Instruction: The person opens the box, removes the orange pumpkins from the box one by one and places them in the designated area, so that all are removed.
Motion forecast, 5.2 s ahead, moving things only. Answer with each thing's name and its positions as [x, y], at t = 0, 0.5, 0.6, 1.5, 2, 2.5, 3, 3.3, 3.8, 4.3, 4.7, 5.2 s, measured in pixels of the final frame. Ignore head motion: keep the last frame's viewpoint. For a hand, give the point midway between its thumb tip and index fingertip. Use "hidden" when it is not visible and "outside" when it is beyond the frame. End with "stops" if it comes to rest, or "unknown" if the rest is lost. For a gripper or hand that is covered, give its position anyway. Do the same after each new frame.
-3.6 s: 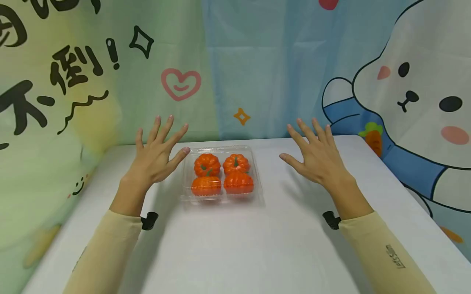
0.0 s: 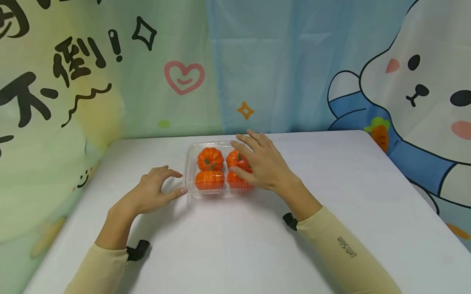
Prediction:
left hand: [191, 183] [189, 189] [189, 189] [189, 193] [188, 194] [188, 194] [188, 195] [188, 194] [189, 193] stops
right hand: [238, 155] [226, 162] [225, 163] [208, 176] [200, 184] [201, 189] [203, 193] [202, 190] [198, 189] [199, 189] [202, 188] [203, 187]

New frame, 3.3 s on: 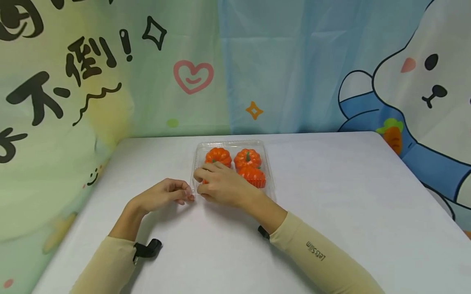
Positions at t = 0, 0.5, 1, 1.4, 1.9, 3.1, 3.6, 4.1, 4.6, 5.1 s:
left hand: [196, 194] [196, 193] [197, 192] [201, 191] [200, 191] [202, 190] [204, 190] [203, 191] [200, 190] [204, 189]
right hand: [210, 191] [206, 190] [207, 189] [210, 189] [211, 188] [218, 183] [219, 176] [223, 165] [244, 165] [266, 167]

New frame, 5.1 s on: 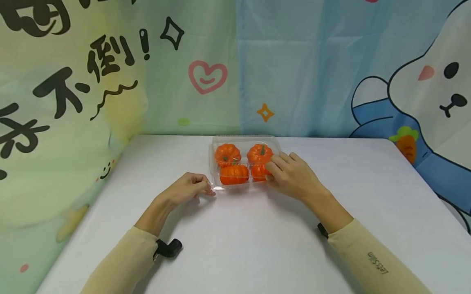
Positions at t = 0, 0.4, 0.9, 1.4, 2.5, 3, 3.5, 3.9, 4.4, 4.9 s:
clear plastic clamshell box: [246, 163] [245, 162] [245, 161] [247, 161] [256, 167] [254, 165] [255, 165] [253, 165] [251, 169] [251, 170]
left hand: [214, 188] [215, 188] [214, 184] [215, 185] [216, 190] [216, 195] [216, 195] [216, 197] [213, 200] [214, 202]
right hand: [277, 169] [283, 171] [284, 174] [285, 173] [305, 126] [300, 131] [293, 137] [291, 140] [289, 147] [286, 152]

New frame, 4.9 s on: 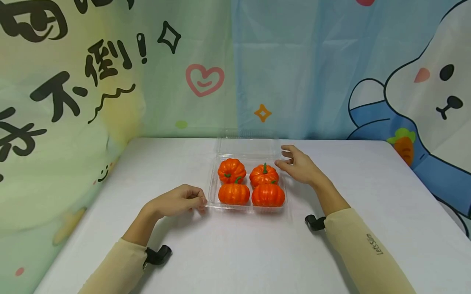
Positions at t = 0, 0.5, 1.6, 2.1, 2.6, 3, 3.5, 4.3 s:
small orange pumpkin: [268, 195] [268, 195] [268, 195] [268, 195] [265, 195] [265, 195] [267, 189] [277, 168]
right hand: [283, 154] [287, 156] [279, 175] [274, 180] [270, 185] [269, 185] [273, 179] [287, 166]

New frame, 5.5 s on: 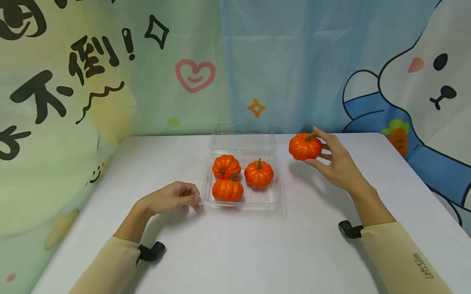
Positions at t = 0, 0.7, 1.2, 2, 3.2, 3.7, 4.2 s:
small orange pumpkin: [305, 147] [318, 145] [322, 140] [329, 140] [332, 145] stops
right hand: [313, 146] [324, 145] [329, 142] [335, 140] [335, 142] [335, 136] [324, 130]

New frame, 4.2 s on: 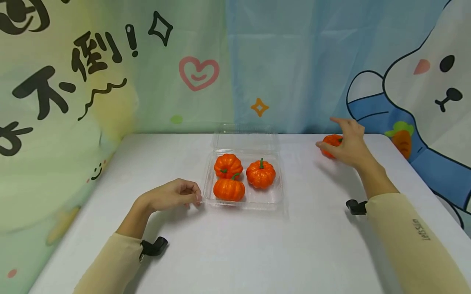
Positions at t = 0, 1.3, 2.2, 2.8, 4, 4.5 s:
right hand: [328, 131] [297, 147] [274, 163] [267, 169] [264, 174] [263, 173]

